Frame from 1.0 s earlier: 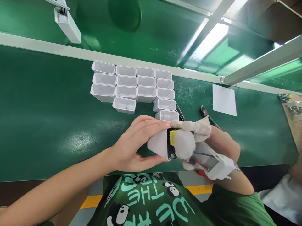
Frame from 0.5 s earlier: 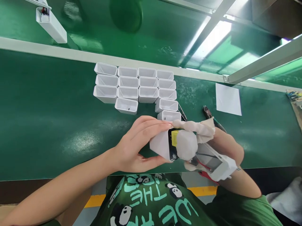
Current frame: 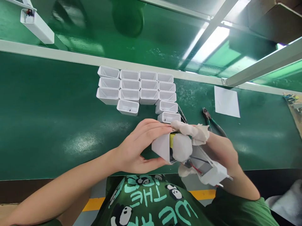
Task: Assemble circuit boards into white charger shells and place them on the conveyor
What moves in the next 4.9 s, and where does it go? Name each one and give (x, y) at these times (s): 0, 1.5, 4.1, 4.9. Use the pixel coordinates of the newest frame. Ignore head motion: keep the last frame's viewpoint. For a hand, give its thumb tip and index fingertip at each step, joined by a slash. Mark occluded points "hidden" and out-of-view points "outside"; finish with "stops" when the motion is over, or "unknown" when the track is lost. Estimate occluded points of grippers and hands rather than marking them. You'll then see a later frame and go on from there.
white charger shell: (162, 147) (210, 161) (164, 155) hidden
circuit board with wired white plug cap: hidden (210, 153) (170, 156) hidden
left hand: (168, 160)/(176, 132) (162, 149)/(169, 152) unknown
right hand: (183, 168)/(181, 129) (179, 154)/(184, 146) (175, 160)/(170, 153) (176, 151)/(164, 141)

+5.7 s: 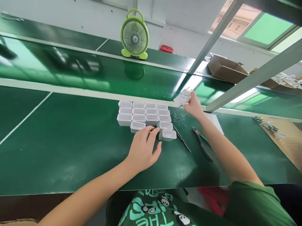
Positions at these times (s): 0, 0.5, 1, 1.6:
white charger shell: (180, 100) (175, 92) stops
circuit board with wired white plug cap: (186, 94) (178, 83) stops
white charger shell: (168, 135) (168, 135) (152, 131) (151, 129)
left hand: (158, 143)/(159, 130) (140, 134)/(146, 126) (136, 133)/(144, 124) (136, 129)/(140, 121)
right hand: (184, 106)/(185, 98) (178, 122)/(179, 120) (164, 135)/(160, 137) (189, 134)/(184, 133)

